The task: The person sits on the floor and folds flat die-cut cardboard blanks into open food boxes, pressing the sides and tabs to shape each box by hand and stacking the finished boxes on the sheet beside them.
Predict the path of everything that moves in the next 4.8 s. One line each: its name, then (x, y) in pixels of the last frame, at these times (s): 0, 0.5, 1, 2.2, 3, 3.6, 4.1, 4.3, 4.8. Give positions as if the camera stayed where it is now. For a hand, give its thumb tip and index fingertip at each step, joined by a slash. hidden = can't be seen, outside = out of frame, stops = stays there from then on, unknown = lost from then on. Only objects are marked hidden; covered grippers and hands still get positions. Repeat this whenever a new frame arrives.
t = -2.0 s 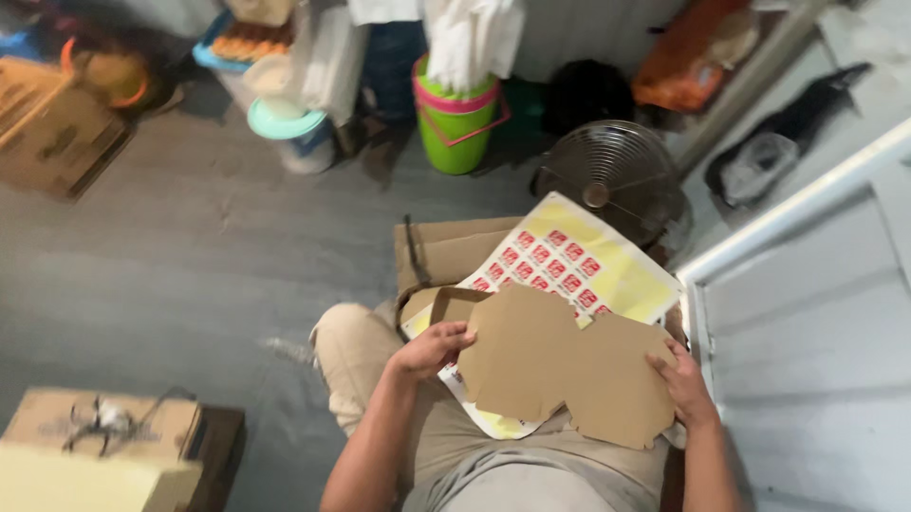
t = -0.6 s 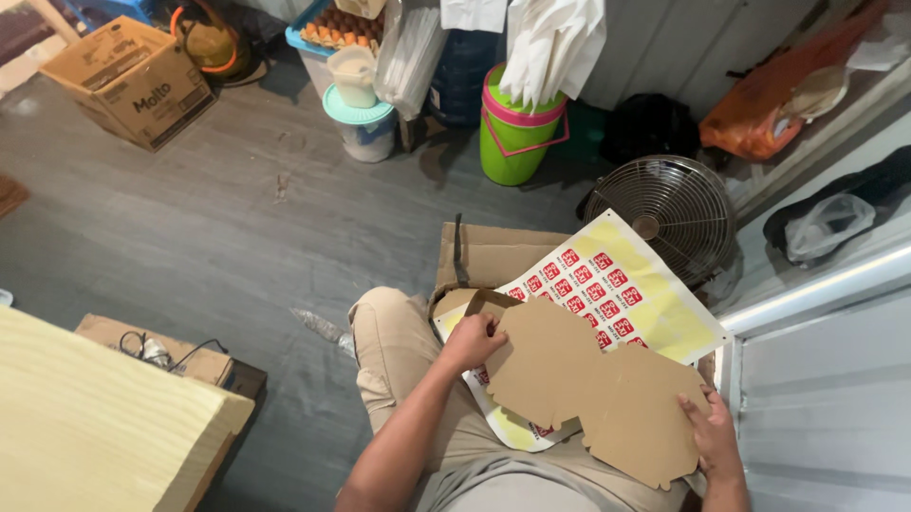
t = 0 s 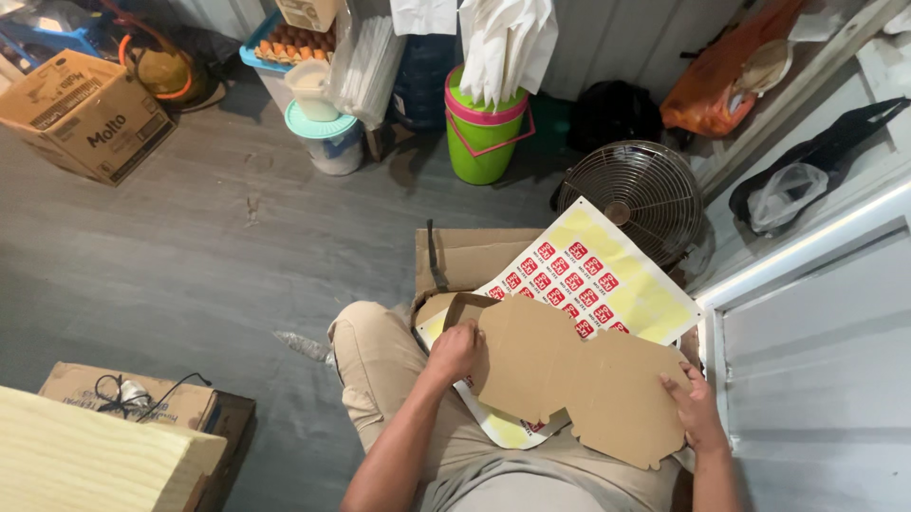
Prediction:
flat die-cut cardboard box blank: (576, 378) (573, 378) (574, 378) (564, 397) (570, 410) stops
left hand: (481, 333)/(473, 334) (486, 336)/(464, 345) (484, 335)/(473, 344) (463, 381)/(475, 386) (462, 402)/(465, 407) (469, 416)/(466, 420) (470, 420)/(466, 419) stops
right hand: (658, 367)/(662, 356) (655, 368)/(660, 356) (656, 368)/(660, 356) (468, 405)/(474, 385) (471, 413)/(479, 400) (476, 430)/(485, 410) (479, 428)/(484, 421) stops

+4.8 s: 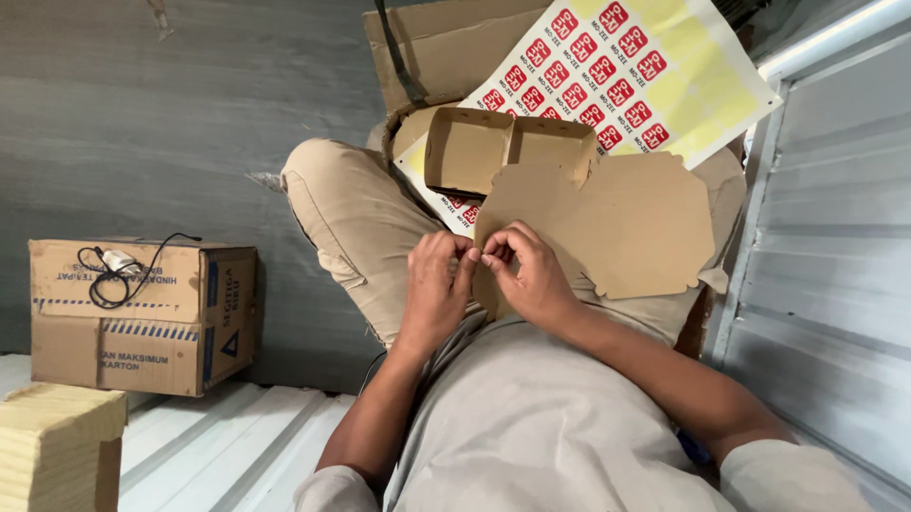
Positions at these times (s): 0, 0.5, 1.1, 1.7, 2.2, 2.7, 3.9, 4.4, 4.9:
flat die-cut cardboard box blank: (591, 229) (576, 228) (534, 237) (501, 248) (560, 248) (584, 232) (592, 232) stops
left hand: (478, 253)/(469, 250) (453, 238)/(451, 239) (422, 248)/(411, 248) (380, 264)/(377, 262) (422, 252)/(435, 258) (461, 239)/(477, 236) (477, 242)/(491, 250) (472, 246)/(495, 244) (478, 247)/(487, 251)
right hand: (485, 257)/(492, 250) (493, 258)/(496, 252) (650, 187)/(659, 184) (708, 115)/(702, 112) (595, 213)/(610, 204) (475, 259)/(476, 240) (495, 253)/(488, 240) stops

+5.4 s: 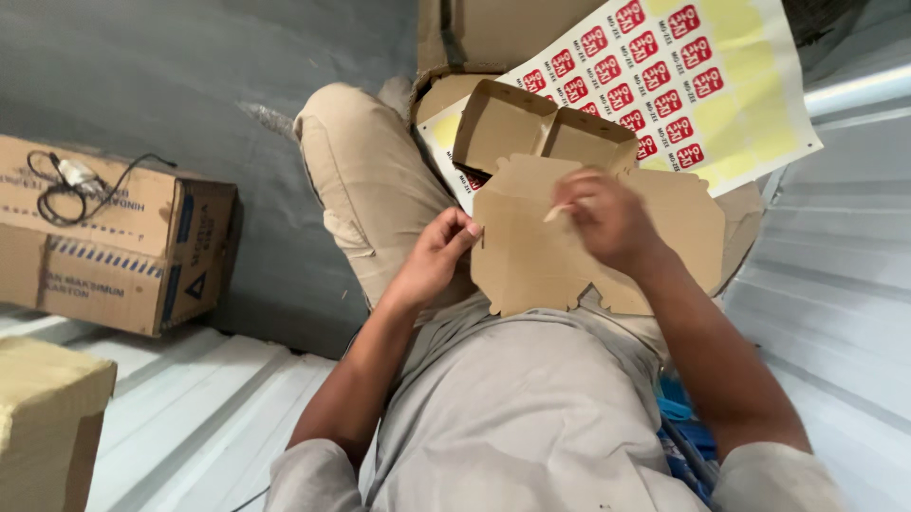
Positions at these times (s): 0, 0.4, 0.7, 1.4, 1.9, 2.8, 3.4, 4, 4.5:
flat die-cut cardboard box blank: (595, 238) (539, 243) (489, 248) (514, 240) (535, 208) (552, 215) (581, 200) (603, 201) (600, 195)
left hand: (476, 226)/(476, 233) (412, 235)/(413, 229) (363, 234)/(362, 231) (385, 225)/(386, 221) (394, 191)/(397, 178) (427, 187)/(433, 173) (447, 133)/(455, 125) (480, 123)/(488, 118) (477, 116)/(485, 109)
right hand: (561, 204)/(566, 201) (828, 201)/(839, 193) (725, 160)/(728, 153) (661, 248)/(668, 242) (662, 258)/(661, 261) (665, 254)/(662, 243) (704, 253)/(692, 225) (743, 251)/(727, 225) (729, 241)/(713, 220)

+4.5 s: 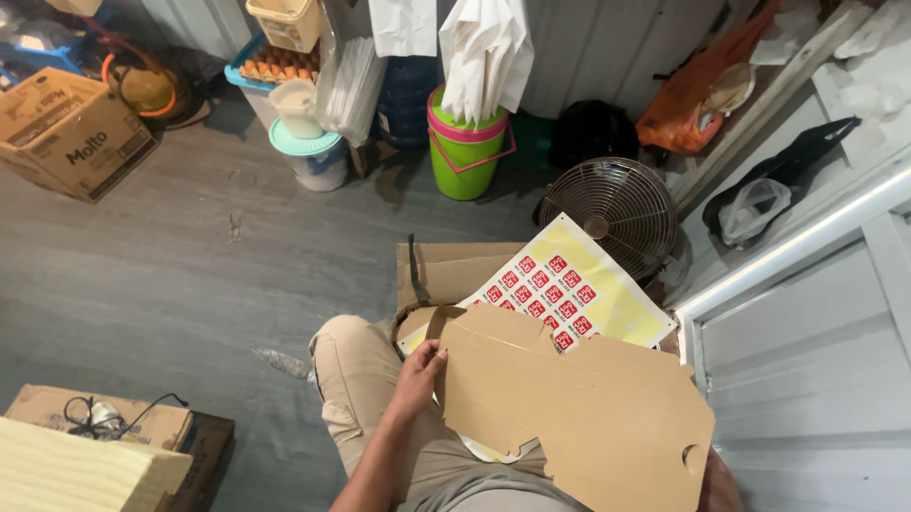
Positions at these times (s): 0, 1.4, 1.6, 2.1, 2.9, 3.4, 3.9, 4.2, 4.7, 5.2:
flat die-cut cardboard box blank: (564, 402) (548, 387) (545, 388) (538, 390) (545, 402) (523, 397) (492, 398) (490, 394) (490, 395) (493, 401)
left hand: (447, 347)/(454, 341) (443, 351)/(441, 341) (443, 352)/(443, 344) (440, 352)/(442, 343) (445, 357)/(442, 348) (426, 348)/(419, 336) (573, 443)/(573, 432) (583, 463)/(579, 452) (588, 463)/(579, 458) (591, 470)/(585, 462)
right hand: (693, 433)/(673, 415) (633, 402)/(640, 415) (627, 409)/(632, 421) (625, 409)/(624, 417) (642, 445)/(662, 453) (633, 457)/(625, 453) (601, 465)/(594, 464) (585, 472)/(583, 467) (587, 474)/(593, 473) (597, 474)/(604, 476)

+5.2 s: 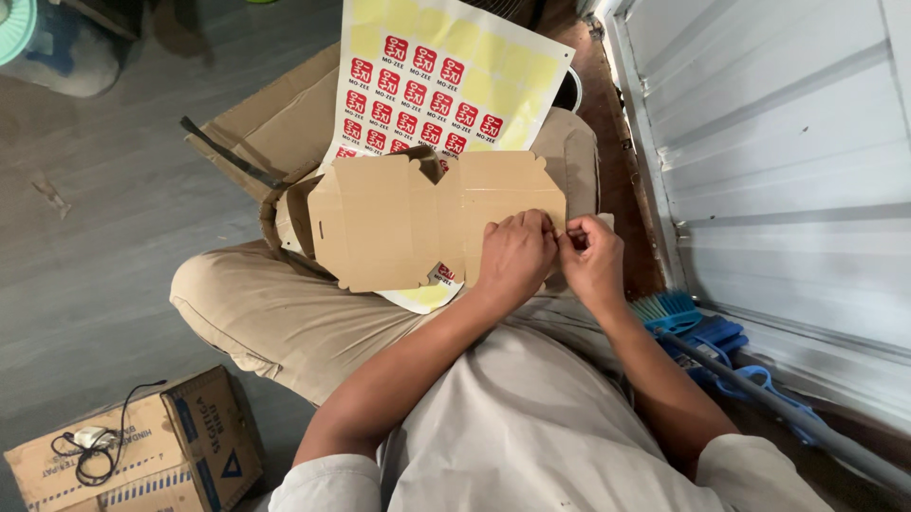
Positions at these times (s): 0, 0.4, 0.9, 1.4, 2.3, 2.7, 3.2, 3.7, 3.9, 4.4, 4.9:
flat die-cut cardboard box blank: (436, 223) (452, 212) (468, 197) (471, 194) (467, 196) stops
left hand: (550, 236)/(543, 231) (562, 224)/(551, 222) (575, 206)/(564, 205) (583, 212)/(573, 212) (581, 207)/(573, 204) (578, 205)/(572, 205) (580, 206)/(571, 206) (574, 206)/(567, 209) (576, 202)/(568, 203) (574, 198)/(569, 200) (574, 207)/(565, 206)
right hand: (559, 233)/(566, 231) (573, 220)/(579, 216) (580, 194)/(565, 189) (582, 191)/(574, 184) (577, 188)/(574, 182) (575, 188)/(575, 185) (571, 192)/(568, 181) (569, 195)/(563, 182) (567, 192)/(561, 184) (569, 192)/(567, 187) (568, 195)/(563, 195)

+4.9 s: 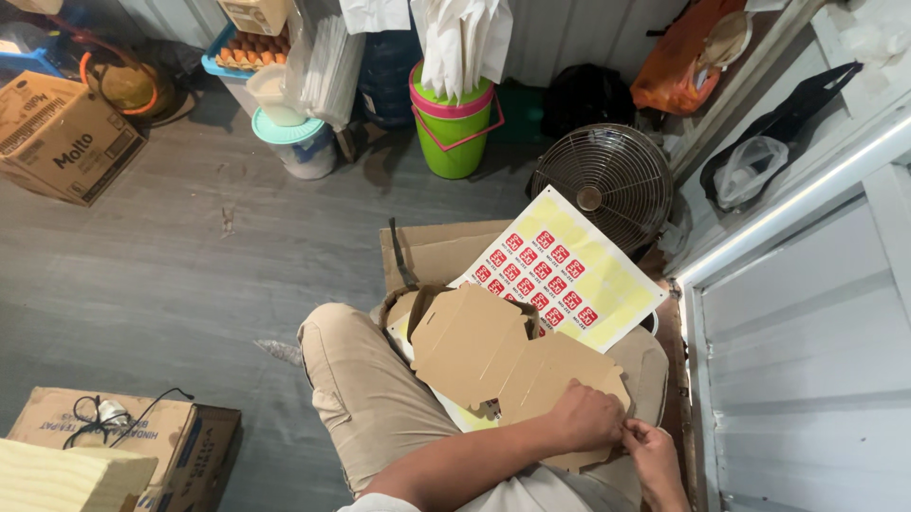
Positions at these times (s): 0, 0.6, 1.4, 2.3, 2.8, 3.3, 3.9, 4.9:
flat die-cut cardboard box blank: (515, 368) (513, 367) (513, 370) (496, 384) (481, 390) (485, 386) (493, 384) (493, 384)
left hand: (615, 429)/(606, 425) (613, 429)/(600, 426) (614, 430)/(606, 424) (594, 445)/(584, 446) (577, 449)/(561, 455) (552, 447)/(538, 450) (570, 440)/(560, 451) (567, 428)/(563, 429)
right hand: (613, 416)/(607, 413) (615, 413)/(603, 410) (616, 412)/(609, 413) (596, 441)/(594, 441) (578, 456)/(581, 457) (585, 452)/(602, 445) (578, 452)/(585, 443) (574, 453)/(567, 452)

